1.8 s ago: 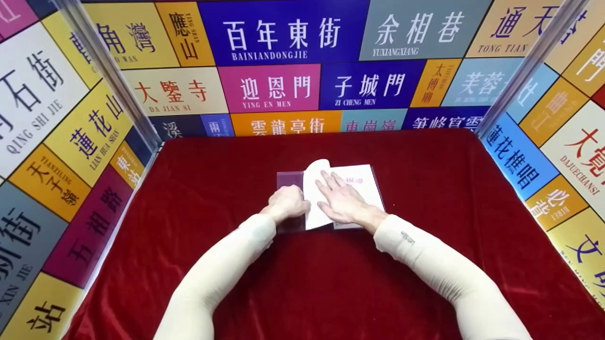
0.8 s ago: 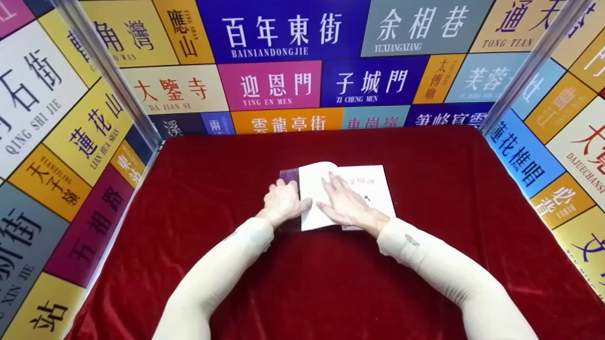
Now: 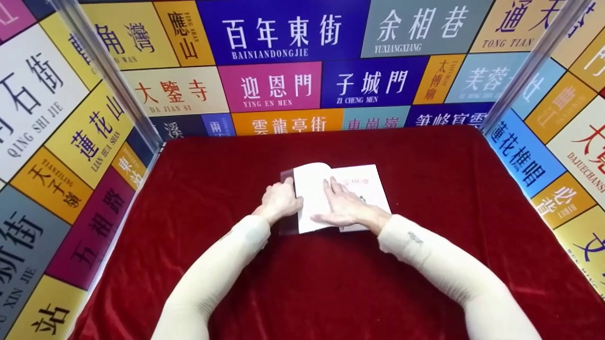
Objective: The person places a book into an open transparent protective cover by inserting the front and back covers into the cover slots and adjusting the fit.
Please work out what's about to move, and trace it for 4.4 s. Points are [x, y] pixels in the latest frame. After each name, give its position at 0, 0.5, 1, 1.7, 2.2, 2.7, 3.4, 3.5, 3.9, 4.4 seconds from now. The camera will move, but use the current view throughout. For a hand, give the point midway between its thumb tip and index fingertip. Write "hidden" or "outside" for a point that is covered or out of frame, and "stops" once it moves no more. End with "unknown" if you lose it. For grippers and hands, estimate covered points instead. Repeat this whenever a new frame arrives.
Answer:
white paperback book: [340, 196] [337, 197] [334, 196] [333, 194] [330, 193] [327, 193] [321, 192] stops
right hand: [326, 193] [328, 197] [322, 201] [325, 203] [319, 204] [321, 205] [318, 205] [317, 205] [313, 206] [327, 192]

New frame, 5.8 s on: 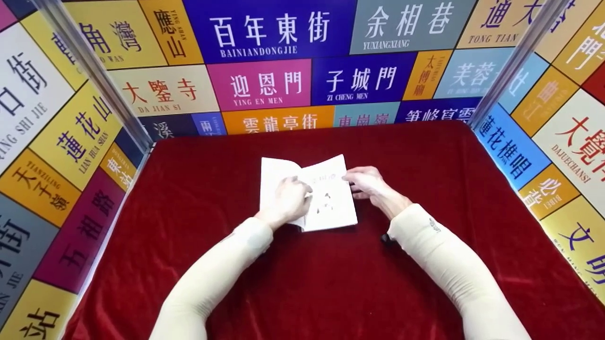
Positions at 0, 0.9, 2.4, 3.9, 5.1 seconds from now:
white paperback book: [308, 194] [301, 191] [289, 193] [291, 193] [283, 194]
left hand: [315, 192] [325, 174] [312, 173] [285, 175] [256, 183]
right hand: [349, 173] [335, 164] [311, 167] [327, 174] [317, 168]

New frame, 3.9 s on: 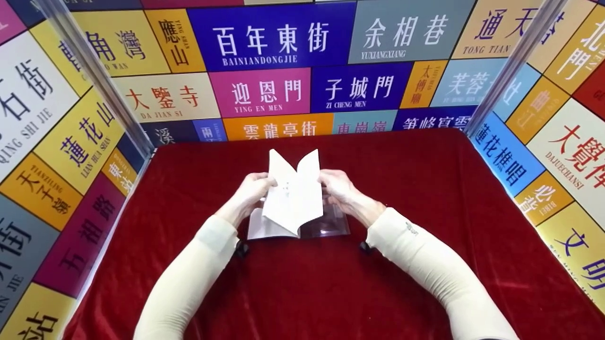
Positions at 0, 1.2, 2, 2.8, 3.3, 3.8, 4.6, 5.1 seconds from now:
white paperback book: [290, 198] [282, 199] [277, 200] [272, 200] [269, 201] stops
transparent plastic book cover: [327, 219] [327, 219] [319, 214] [317, 209] stops
left hand: [285, 181] [256, 189] [280, 177] [304, 183] [300, 189] [304, 193] [307, 199] [310, 200]
right hand: [326, 179] [316, 174] [309, 179] [307, 194] [309, 211] [309, 215] [317, 206] [314, 201]

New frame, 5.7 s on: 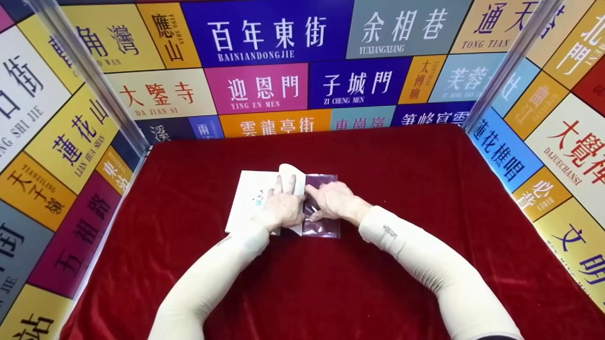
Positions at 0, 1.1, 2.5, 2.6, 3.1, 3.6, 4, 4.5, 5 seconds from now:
right hand: [318, 203] [313, 200] [322, 200] [322, 200] [322, 199] [320, 204] [321, 210] [317, 217] [314, 219]

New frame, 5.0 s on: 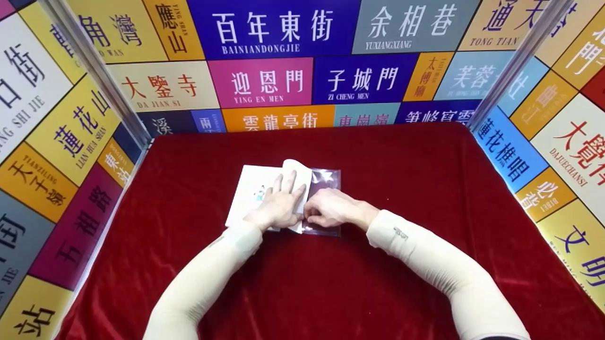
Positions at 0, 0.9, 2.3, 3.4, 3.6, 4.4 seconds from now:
left hand: [310, 195] [307, 187] [306, 193] [295, 179] [299, 181] [302, 184]
right hand: [316, 215] [316, 217] [314, 220] [339, 195] [341, 191] [337, 196]

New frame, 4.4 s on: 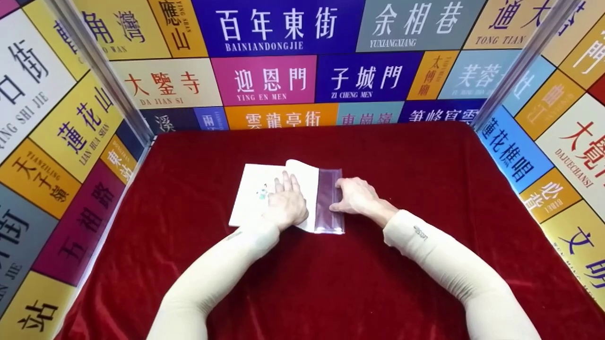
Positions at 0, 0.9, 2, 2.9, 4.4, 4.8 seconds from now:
white paperback book: [274, 195] [277, 197] [285, 199] [282, 193] [262, 197] [263, 197]
transparent plastic book cover: [328, 201] [329, 202] [336, 202] [322, 182] [262, 197] [263, 197]
left hand: [304, 182] [310, 190] [315, 195] [302, 177] [244, 184] [248, 188]
right hand: [340, 195] [339, 195] [343, 196] [318, 183] [291, 201] [296, 192]

